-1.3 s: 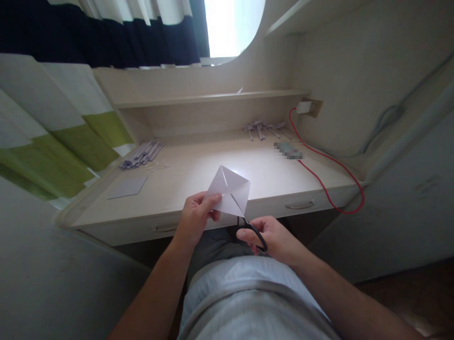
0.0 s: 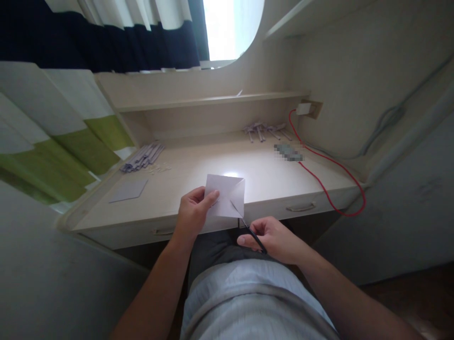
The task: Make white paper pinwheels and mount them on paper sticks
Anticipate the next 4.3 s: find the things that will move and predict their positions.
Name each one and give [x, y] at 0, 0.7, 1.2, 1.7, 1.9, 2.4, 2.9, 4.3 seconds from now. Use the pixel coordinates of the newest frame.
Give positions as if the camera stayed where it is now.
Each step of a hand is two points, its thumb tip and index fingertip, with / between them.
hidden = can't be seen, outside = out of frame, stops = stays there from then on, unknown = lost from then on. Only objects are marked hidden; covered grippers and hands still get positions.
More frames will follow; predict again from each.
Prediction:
white paper square with diagonal slits: [226, 195] [223, 149] [235, 133] [228, 135] [230, 139] [231, 150] [232, 150] [227, 137]
black-handled scissors: [248, 229] [244, 175] [240, 173] [237, 166] stops
left hand: [220, 192]/[219, 195] [224, 147]/[221, 148] [238, 133]/[234, 133] [231, 133]/[230, 138] [232, 138]/[232, 144] [232, 146]/[233, 148] [235, 147]/[233, 155] [231, 137]/[232, 140]
right hand: [236, 240]/[255, 246] [248, 181]/[254, 176] [246, 169]/[246, 168] [242, 139]/[243, 140] [239, 134]/[241, 137] [237, 147]/[236, 150] [237, 143]/[237, 142] [238, 145]/[237, 144]

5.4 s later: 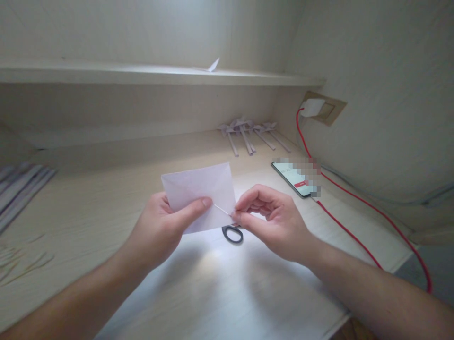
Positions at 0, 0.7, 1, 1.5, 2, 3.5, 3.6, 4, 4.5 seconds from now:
white paper square with diagonal slits: [201, 197] [189, 226] [168, 246] [161, 254] [163, 255] [144, 248] [141, 249] [131, 249] [117, 246]
black-handled scissors: [230, 230] [230, 230] [230, 230] [230, 230] [230, 230] [226, 224] [226, 226] [228, 233] [214, 251]
left hand: [213, 201]/[211, 196] [200, 228]/[198, 227] [180, 244]/[182, 242] [172, 251]/[177, 248] [173, 251]/[176, 251] [147, 249]/[153, 241] [146, 247]/[154, 242] [142, 243]/[151, 234] [127, 239]/[137, 230]
right hand: [232, 217]/[238, 212] [218, 236]/[218, 229] [208, 250]/[204, 243] [203, 257]/[201, 252] [204, 259]/[201, 250] [232, 232]/[240, 234] [233, 232]/[241, 235] [231, 242]/[238, 240] [206, 291]/[224, 267]

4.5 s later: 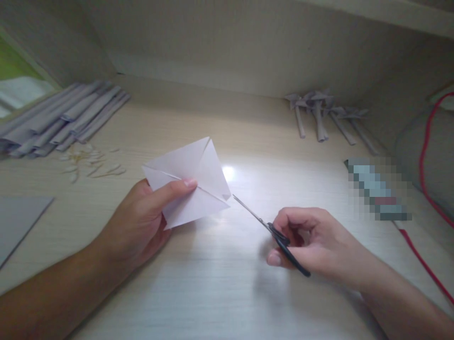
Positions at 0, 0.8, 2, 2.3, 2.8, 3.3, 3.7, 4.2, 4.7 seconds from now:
white paper square with diagonal slits: [188, 183] [189, 185] [220, 237] [227, 254] [221, 216] [220, 216] [221, 222] stops
black-handled scissors: [272, 230] [272, 236] [266, 250] stops
left hand: [201, 180]/[204, 175] [204, 189]/[206, 174] [230, 247]/[230, 244] [231, 258]/[229, 267] [221, 211]/[220, 199] [235, 228]/[230, 225] [233, 231]/[231, 228] [233, 222]/[228, 226] [231, 232]/[232, 225]
right hand: [262, 266]/[282, 251] [262, 264]/[290, 257] [279, 213]/[278, 217] [261, 240]/[262, 246] [258, 234]/[263, 246] [255, 245]/[259, 253] [263, 245]/[276, 238] [266, 253]/[258, 258] [264, 250]/[259, 254]

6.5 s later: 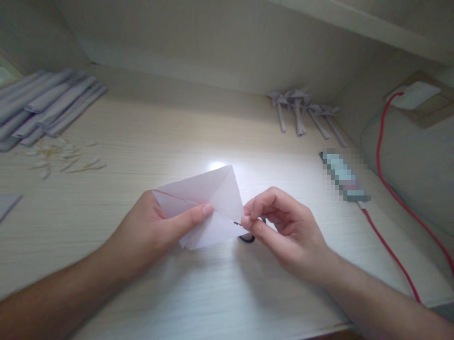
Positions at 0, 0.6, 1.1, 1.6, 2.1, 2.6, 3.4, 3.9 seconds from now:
white paper square with diagonal slits: [206, 208] [191, 192] [183, 184] [185, 184] [182, 182] [168, 170] stops
black-handled scissors: [246, 230] [241, 216] [247, 210] [248, 212] [255, 202] [259, 202] [249, 218] [249, 216]
left hand: [219, 210]/[213, 217] [203, 194]/[202, 199] [193, 183]/[195, 186] [194, 183]/[196, 186] [192, 181]/[194, 179] [185, 176]/[188, 158] [185, 168]/[185, 160] [182, 168]/[186, 161]
right hand: [249, 222]/[252, 222] [247, 221]/[256, 222] [257, 221]/[264, 221] [259, 222]/[266, 226] [261, 215]/[267, 222] [244, 229]/[257, 225] [235, 249]/[249, 242] [236, 245]/[253, 241]

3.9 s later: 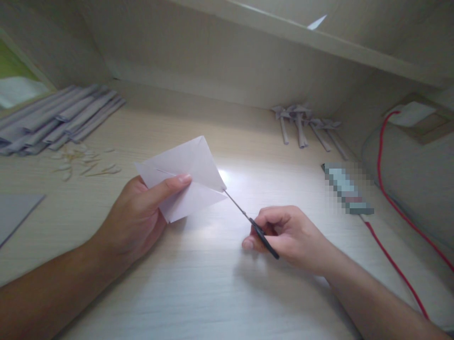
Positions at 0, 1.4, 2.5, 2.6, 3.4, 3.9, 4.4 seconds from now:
white paper square with diagonal slits: [183, 178] [183, 179] [183, 178] [183, 177] [212, 203] [210, 205] [213, 211]
black-handled scissors: [253, 223] [254, 222] [255, 221] [254, 221] [271, 194] [265, 198] [255, 221]
left hand: [195, 176]/[198, 169] [196, 177]/[196, 167] [197, 174]/[197, 163] [197, 175]/[197, 168] [215, 211]/[213, 210] [208, 210]/[208, 209] [211, 208]/[206, 205]
right hand: [240, 251]/[257, 248] [241, 248]/[262, 247] [240, 244]/[266, 245] [240, 244]/[267, 245] [249, 212]/[255, 203] [253, 215]/[271, 217] [261, 226]/[268, 227]

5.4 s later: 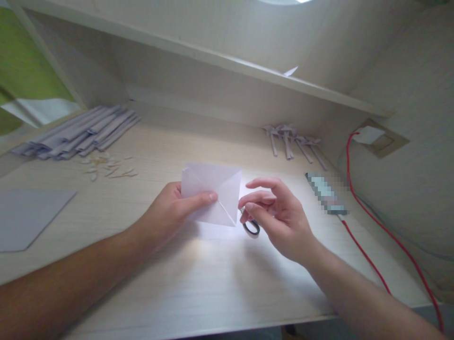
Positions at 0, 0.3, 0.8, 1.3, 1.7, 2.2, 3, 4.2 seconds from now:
white paper square with diagonal slits: [211, 195] [211, 195] [217, 201] stops
left hand: [220, 196]/[221, 200] [222, 196]/[221, 198] [225, 203]/[223, 204] stops
right hand: [246, 206]/[248, 189] [241, 218]/[234, 218] [238, 224]/[236, 226] [239, 225]/[236, 225] [243, 224]/[238, 225] [244, 220]/[241, 219] [244, 228]/[240, 229] [243, 227]/[243, 226]

